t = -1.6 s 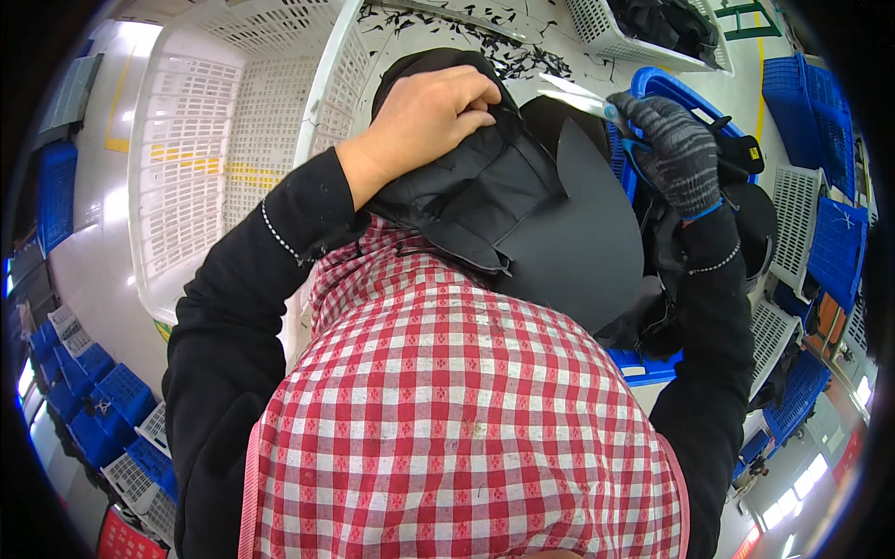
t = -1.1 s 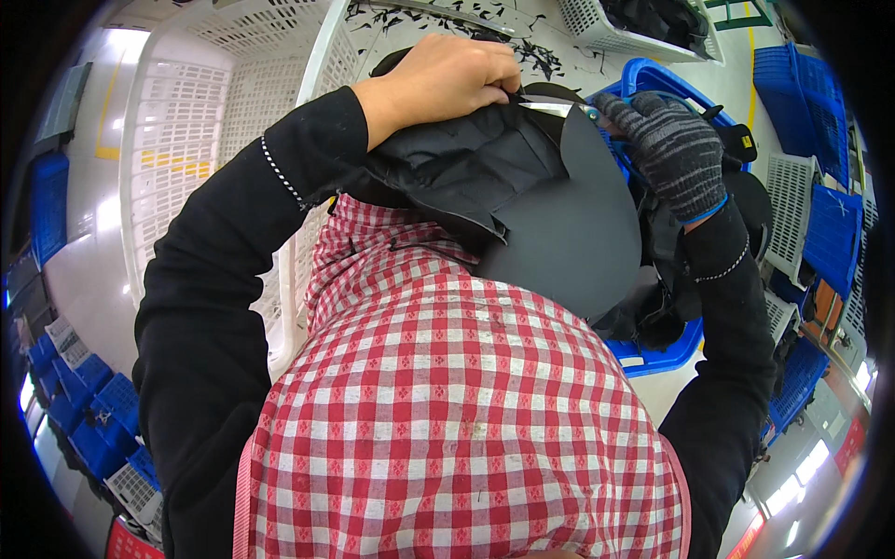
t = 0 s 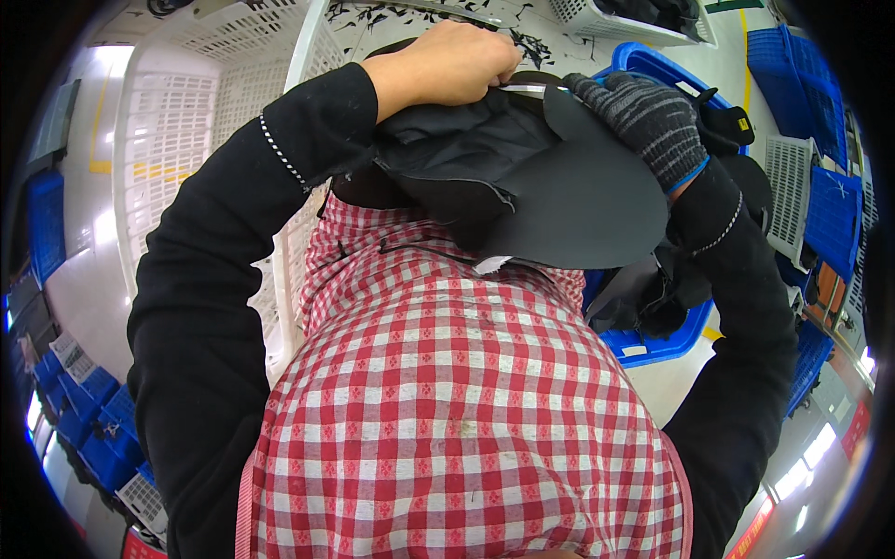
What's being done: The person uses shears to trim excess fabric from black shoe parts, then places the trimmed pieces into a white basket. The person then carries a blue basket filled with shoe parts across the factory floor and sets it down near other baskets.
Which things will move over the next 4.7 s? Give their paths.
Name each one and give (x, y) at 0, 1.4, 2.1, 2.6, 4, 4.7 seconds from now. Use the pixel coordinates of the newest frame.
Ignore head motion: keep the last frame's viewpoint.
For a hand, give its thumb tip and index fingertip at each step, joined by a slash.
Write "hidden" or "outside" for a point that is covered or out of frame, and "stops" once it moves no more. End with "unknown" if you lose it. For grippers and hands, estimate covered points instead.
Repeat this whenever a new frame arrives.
black shoe upper: (510, 165) (473, 186) (477, 200) (480, 200) (464, 76) (491, 113)
blue-handled shears: (566, 94) (584, 92) (555, 119) (553, 119) (561, 128) (547, 204)
left hand: (485, 75)/(494, 74) (472, 76)/(470, 70) (483, 100)/(472, 90) (486, 103)/(475, 93) (509, 203)/(533, 139) (486, 164)/(495, 66)
right hand: (598, 103)/(579, 74) (635, 102)/(611, 69) (590, 125)/(567, 100) (595, 125)/(570, 105) (520, 150)/(540, 101) (530, 229)/(524, 197)

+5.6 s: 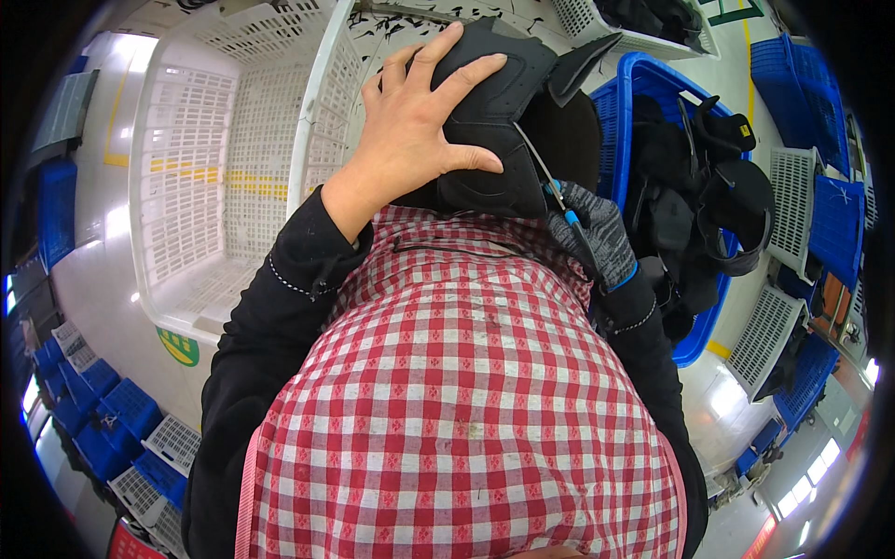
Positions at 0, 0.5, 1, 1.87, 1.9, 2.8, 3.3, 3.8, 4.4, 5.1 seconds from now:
black shoe upper: (496, 115) (493, 118) (469, 81) (474, 63) (477, 65) (488, 94) (485, 95) (483, 97) (481, 94) (481, 89)
blue-handled shears: (557, 191) (558, 190) (534, 188) (540, 153) (552, 156) (556, 177) (556, 169) (558, 163) (554, 156) (551, 148)
left hand: (492, 168)/(506, 71) (490, 175)/(507, 75) (507, 216)/(512, 112) (455, 84)/(428, 33) (457, 88)/(431, 31) (453, 130)/(471, 48) unknown
right hand: (547, 219)/(544, 183) (553, 218)/(553, 180) (525, 216)/(523, 181) (506, 189)/(503, 156) (518, 187)/(514, 155) (544, 212)/(532, 183) (545, 204)/(536, 174) (546, 196)/(538, 167) (545, 187)/(544, 161) (550, 184)/(541, 159)

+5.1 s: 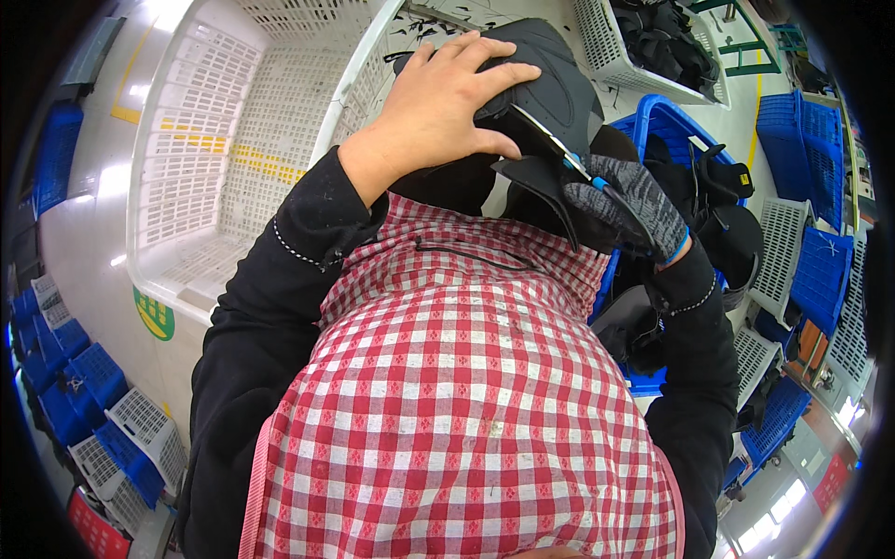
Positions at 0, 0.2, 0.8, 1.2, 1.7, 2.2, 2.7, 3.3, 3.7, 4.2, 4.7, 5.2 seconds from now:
black shoe upper: (531, 101) (532, 100) (533, 114) (500, 106) (497, 112) (550, 112) (532, 116) (555, 143) (558, 144) (548, 146) stops
blue-handled shears: (582, 168) (582, 170) (646, 153) (616, 135) (609, 150) (651, 126) (658, 139) (658, 185) (582, 208) (568, 212) (580, 219) (608, 228)
left hand: (502, 134)/(533, 71) (467, 107)/(507, 78) (482, 116)/(506, 92) (498, 178)/(498, 156) (498, 130)/(496, 136) (495, 76)/(533, 23) (512, 108)/(523, 63) (538, 159)/(548, 121) (556, 158)/(556, 134) (554, 163)/(556, 142) (549, 170)/(557, 150) (549, 182)/(557, 163)
right hand: (577, 200)/(569, 175) (581, 213)/(559, 190) (619, 156)/(614, 142) (566, 157)/(578, 125) (556, 162)/(574, 143) (587, 154)/(603, 104) (618, 147)/(638, 111) (622, 195)/(640, 160) (574, 227)/(553, 211) (552, 235)/(542, 216) (568, 246)/(556, 216) (622, 257)/(584, 237)

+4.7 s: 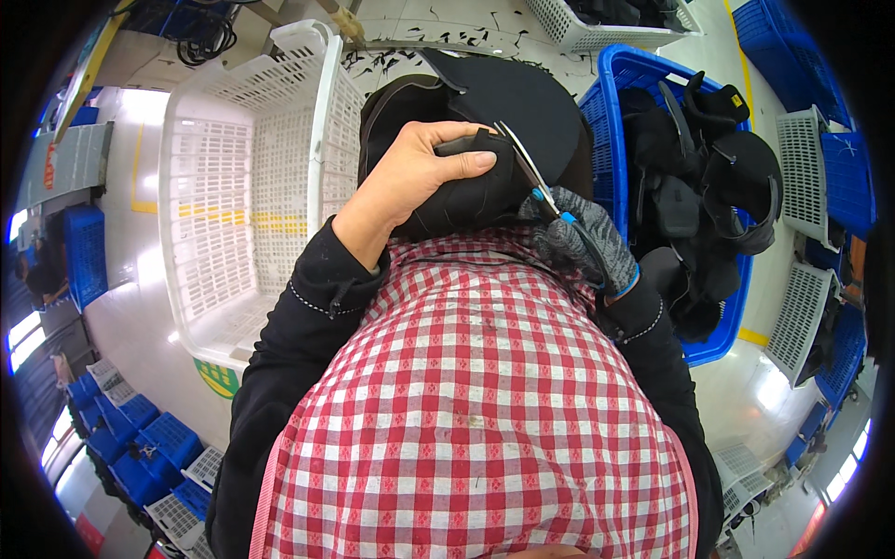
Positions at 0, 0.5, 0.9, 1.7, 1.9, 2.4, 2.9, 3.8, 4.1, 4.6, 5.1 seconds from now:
black shoe upper: (482, 137) (483, 140) (484, 138) (494, 140) (493, 141) (483, 145) (419, 151) (493, 167) (496, 116) (497, 117) (483, 117)
blue-handled shears: (548, 198) (574, 198) (579, 197) (585, 181) (587, 182) (611, 128) (569, 129) (598, 150) (597, 135) (610, 161) (623, 168)
left hand: (491, 162)/(498, 139) (495, 173)/(503, 152) (494, 175)/(503, 158) (489, 175)/(485, 157) (494, 178)/(482, 151) (451, 153)/(462, 135) (348, 99)/(357, 83) (328, 93)/(313, 83) (480, 200)/(497, 117) (437, 131)/(420, 108) (417, 138)/(411, 121)
right hand: (540, 229)/(527, 203) (589, 224)/(561, 214) (598, 225)/(569, 214) (596, 228)/(581, 172) (595, 226)/(581, 172) (615, 137)/(585, 142) (572, 159)/(550, 151) (568, 165)/(560, 157) (576, 156)/(566, 133) (581, 182)/(581, 157) (602, 184)/(596, 163)

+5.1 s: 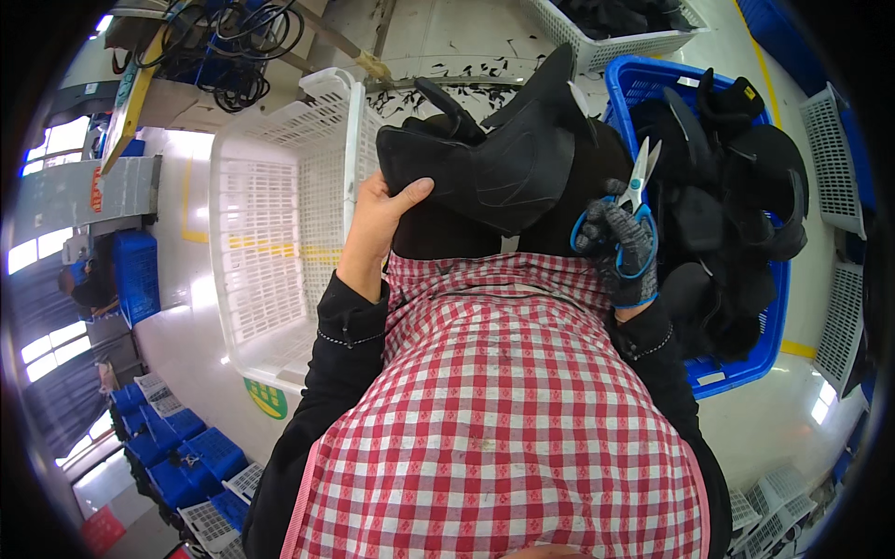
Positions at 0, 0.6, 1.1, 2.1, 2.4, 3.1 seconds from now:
black shoe upper: (492, 154) (462, 96) (725, 326) hidden hidden hidden
blue-handled shears: (635, 189) (711, 213) (772, 375) (387, 219) (112, 229) hidden
left hand: (431, 180)/(427, 164) (396, 146)/(401, 108) (683, 329)/(697, 293) (442, 192)/(469, 184) (162, 167)/(167, 164) (133, 118)/(136, 103)
right hand: (614, 208)/(609, 186) (660, 213)/(662, 189) (773, 365)/(780, 360) (442, 247)/(442, 182) (495, 190)/(483, 155) (571, 167)/(559, 153)

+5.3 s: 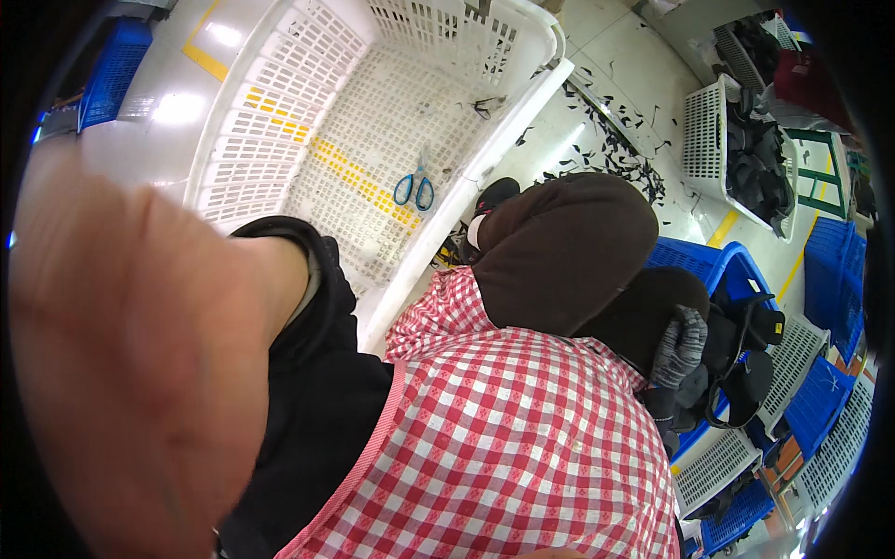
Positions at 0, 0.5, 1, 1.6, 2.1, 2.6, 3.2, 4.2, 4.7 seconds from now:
blue plastic basket of shoe parts: (713, 342) (713, 342) (713, 342) (670, 349) (670, 335) (668, 352) (664, 348) (699, 503) (681, 535)
left hand: (232, 467)/(263, 481) (372, 132)/(377, 135) (381, 155)/(384, 156) (375, 70)/(376, 67) (707, 237)/(709, 223) (739, 269)/(742, 257) (764, 244)/(758, 238) (810, 430)/(807, 424) (769, 493)/(767, 489)

